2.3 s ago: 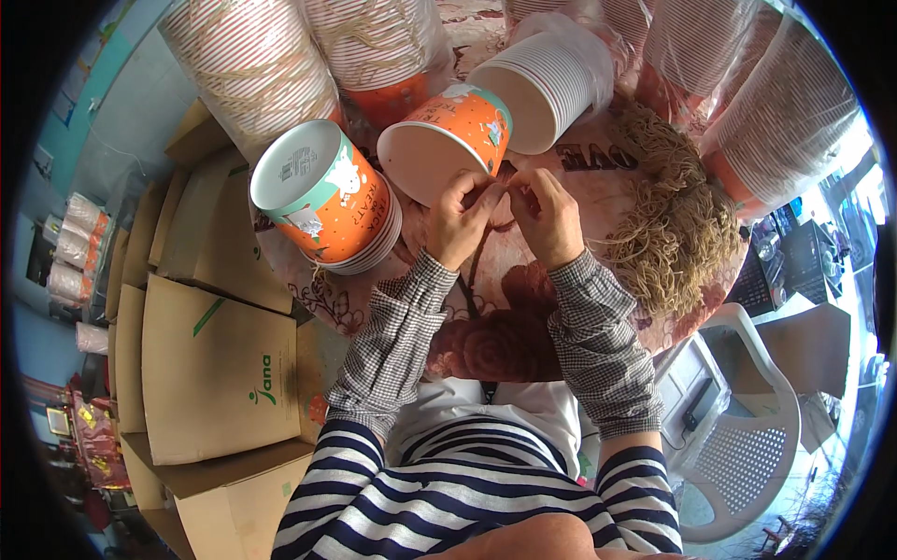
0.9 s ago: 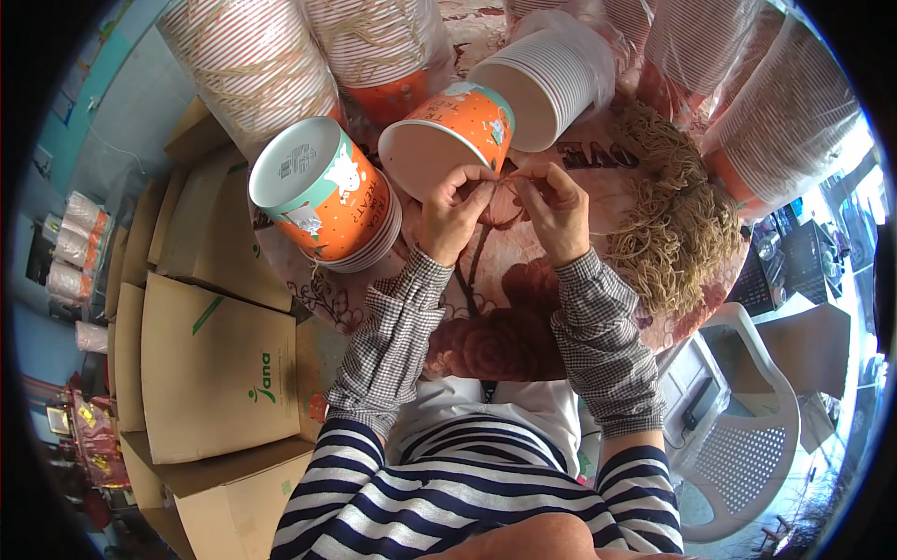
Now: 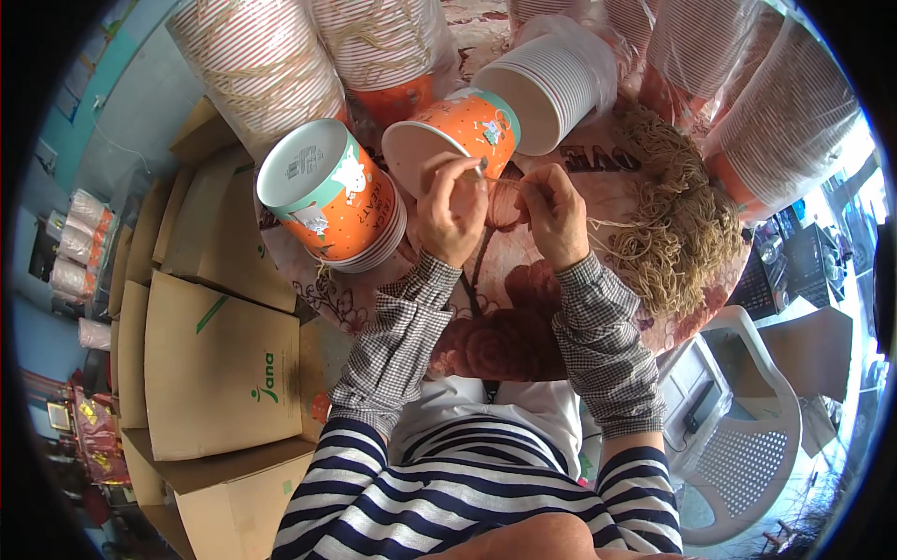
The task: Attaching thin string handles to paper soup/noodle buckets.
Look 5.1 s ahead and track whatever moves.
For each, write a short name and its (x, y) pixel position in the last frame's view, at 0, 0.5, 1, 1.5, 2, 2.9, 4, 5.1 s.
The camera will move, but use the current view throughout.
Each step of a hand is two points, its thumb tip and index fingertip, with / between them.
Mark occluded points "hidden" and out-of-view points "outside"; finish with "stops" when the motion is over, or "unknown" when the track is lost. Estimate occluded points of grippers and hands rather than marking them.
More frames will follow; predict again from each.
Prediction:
orange paper bucket: (451, 141) (445, 143) (447, 147) (436, 147) (445, 133) (443, 152) (414, 149) (620, 300)
thin tan string: (505, 181) (510, 178) (526, 188) (503, 192) (513, 179) (499, 239) (553, 248) (573, 389)
left hand: (486, 181)/(479, 160) (488, 187)/(491, 178) (516, 199)/(527, 195) (489, 193)/(497, 188) (456, 176)/(472, 172) (494, 195)/(502, 198) (493, 226)/(506, 230) (486, 435)/(485, 426)
right hand: (526, 186)/(528, 187) (531, 181)/(534, 172) (533, 180)/(535, 173) (516, 196)/(518, 183) (577, 173)/(577, 164) (515, 259)/(506, 259) (612, 263)/(608, 248) (494, 446)/(494, 427)

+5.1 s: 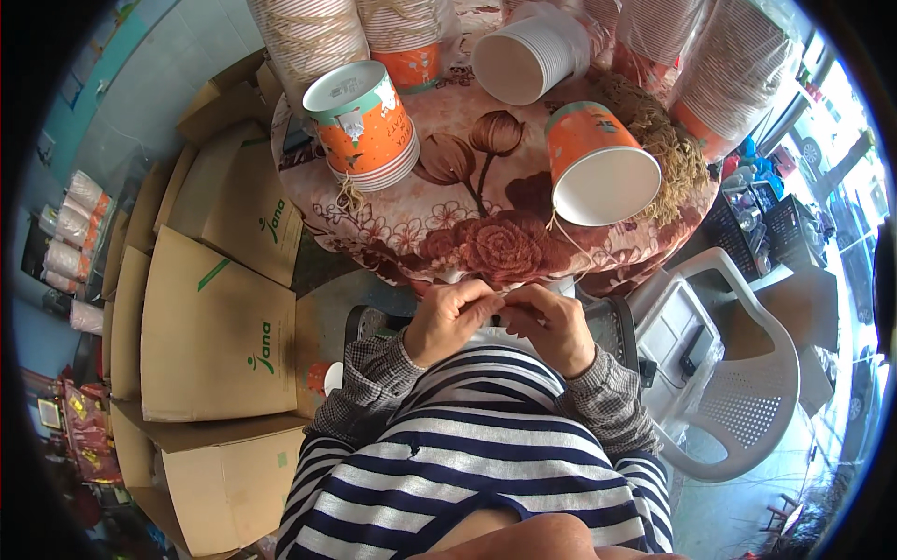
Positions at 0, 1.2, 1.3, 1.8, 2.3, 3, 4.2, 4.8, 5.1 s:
orange paper bucket: (600, 165) (600, 165) (571, 161) (523, 170) (447, 195) (414, 196) (474, 194) stops
thin tan string: (575, 249) (556, 243) (552, 235) (444, 169) hidden hidden hidden hidden hidden
left hand: (501, 302)/(499, 299) (522, 273)/(517, 268) (529, 237)/(517, 223) (447, 175)/(442, 170) (400, 173)/(389, 144) (455, 246)/(436, 216) (470, 268)/(472, 247) (473, 246)/(482, 223) (455, 243)/(459, 233)
right hand: (509, 315)/(509, 296) (535, 285)/(536, 272) (571, 262)/(569, 253) (612, 225)/(612, 217) (490, 248)/(489, 237) (471, 252)/(471, 240) (483, 252)/(490, 243) stops

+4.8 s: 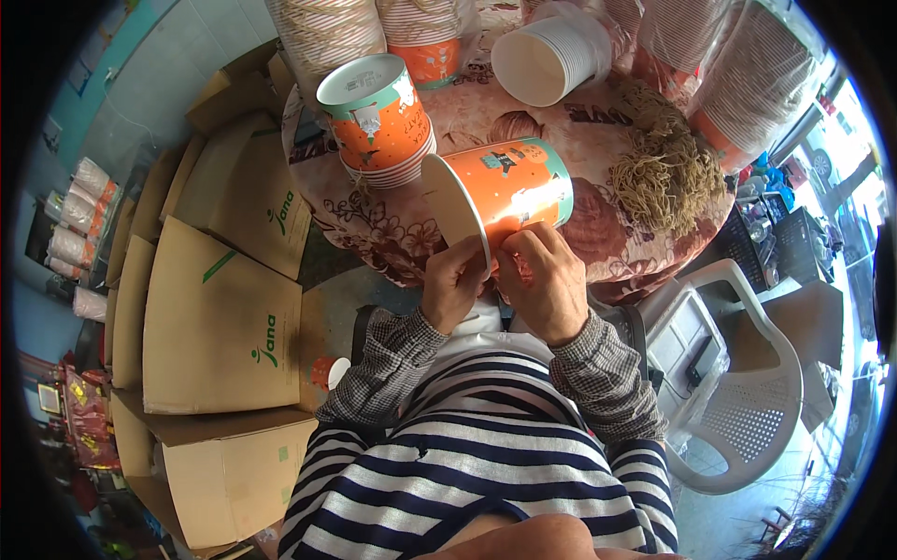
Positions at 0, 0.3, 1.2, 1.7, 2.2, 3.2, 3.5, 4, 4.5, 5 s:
orange paper bucket: (496, 199) (495, 194) (465, 176) (462, 176) (474, 181) (469, 183) (463, 183) (465, 176) (474, 175) (473, 177)
thin tan string: hidden hidden (535, 221) (537, 216) (542, 228) (537, 220) (546, 221) (561, 201) stops
left hand: (492, 252)/(503, 228) (474, 248)/(479, 238) (537, 200)/(542, 197) (534, 201)/(534, 183) (545, 218)/(549, 207) (531, 228)/(538, 218) (539, 225)/(543, 214) (551, 196)/(545, 192) (560, 189)/(548, 193) (550, 199)/(546, 197)
right hand: (507, 257)/(515, 248) (508, 256)/(515, 245) (536, 245)/(534, 234) (548, 238)/(552, 228) (556, 244)/(556, 232) (553, 228)/(555, 217) (551, 226)/(550, 221) (576, 194)/(572, 192) (564, 215)/(573, 205) (577, 213)/(580, 207)

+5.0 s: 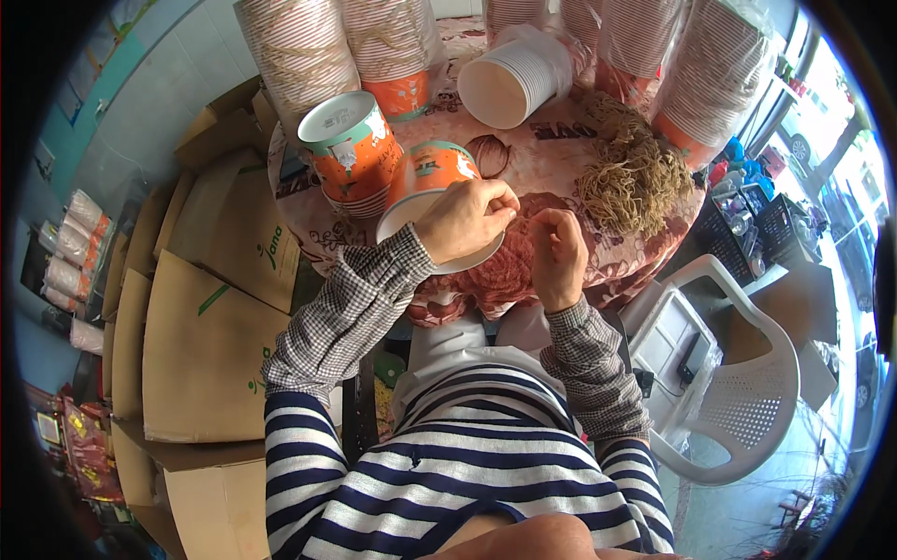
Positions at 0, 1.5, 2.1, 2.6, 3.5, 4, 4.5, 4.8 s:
orange paper bucket: (439, 200) (430, 207) (425, 210) (426, 211) (428, 209) (430, 211) (424, 214) (434, 213)
thin tan string: (521, 214) (506, 226) (496, 229) (492, 231) (467, 229) (458, 232) (447, 242) (468, 228)
left hand: (512, 214)/(508, 212) (499, 234)/(499, 225) (492, 237)/(490, 228) (484, 228)/(486, 228) (457, 228)/(461, 219) (448, 219)/(446, 212) (440, 214)/(438, 207) (438, 216)/(442, 200)
right hand: (539, 224)/(541, 218) (510, 237)/(511, 234) (511, 237)/(510, 225) (508, 232)/(497, 235) (485, 230)/(478, 233) (473, 238)/(466, 243) (460, 259)/(457, 264) (476, 254)/(474, 257)

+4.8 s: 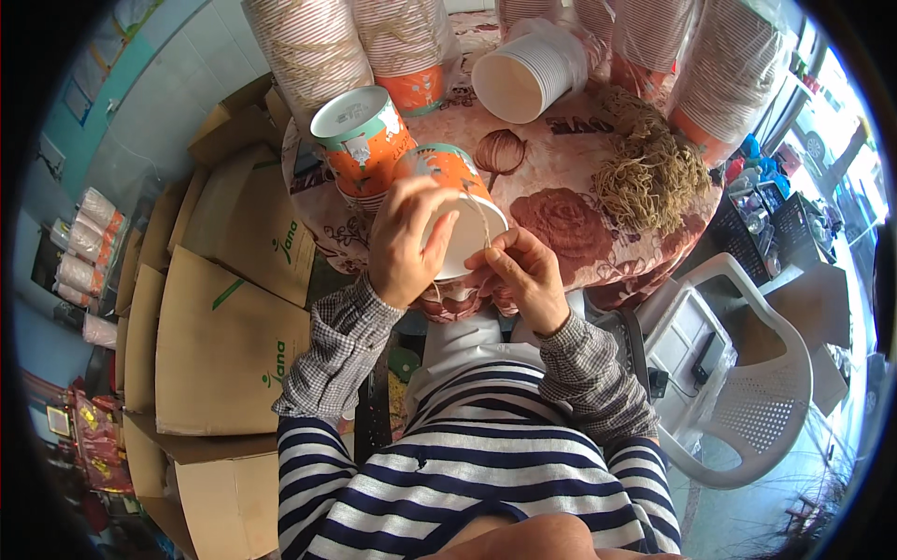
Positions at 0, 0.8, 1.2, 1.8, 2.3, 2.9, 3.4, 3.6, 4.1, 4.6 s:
orange paper bucket: (448, 209) (451, 214) (461, 210) (442, 212) (428, 230) (408, 203) (343, 68) (315, 83) (350, 120) (360, 137)
thin tan string: (484, 224) (518, 222) (528, 192) (472, 200) (438, 174) (486, 182) (266, 100) (265, 137) (332, 176) (359, 190)
left hand: (453, 212)/(456, 196) (490, 197)/(492, 190) (449, 163)/(452, 155) (414, 158)/(406, 152) (382, 197)/(378, 180) (402, 268)/(407, 257) (314, 134)/(323, 131) (306, 148)/(309, 135) (355, 166)/(360, 165) (321, 139)/(314, 126)
right hand: (492, 251)/(489, 253) (536, 205)/(541, 196) (568, 212)/(564, 209) (521, 237)/(523, 236) (493, 188)/(491, 196) (476, 194)/(473, 200) (504, 200)/(501, 205) (505, 207)/(502, 211) stops

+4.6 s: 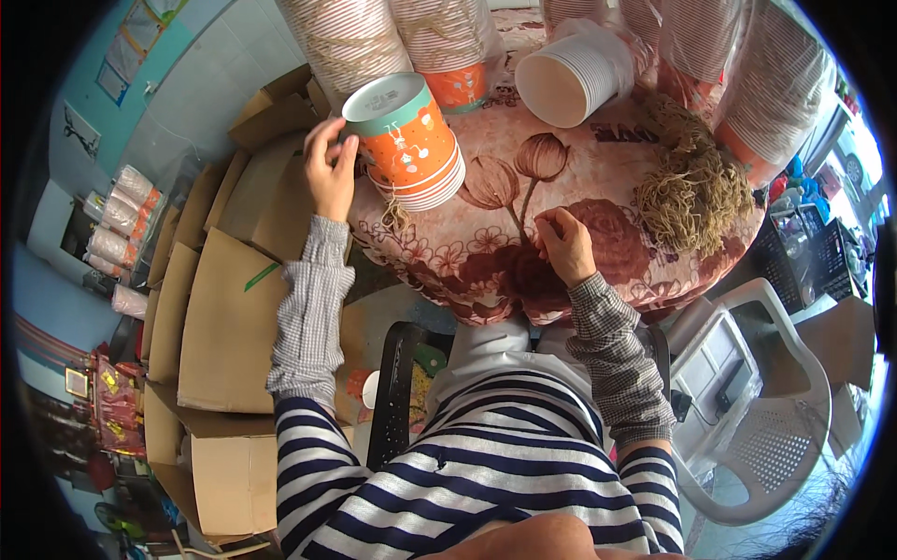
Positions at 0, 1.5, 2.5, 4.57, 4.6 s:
orange paper bucket: (552, 88) (552, 88) (551, 89) (526, 101) (526, 102)
left hand: (358, 136)/(352, 122) (548, 175)/(545, 168) (546, 166)/(547, 158) (523, 134)/(527, 165) (522, 134)/(528, 166)
right hand: (543, 221)/(539, 225) (595, 133)/(599, 129) (587, 117)/(597, 118) (544, 162)/(539, 156) (545, 162)/(541, 156)

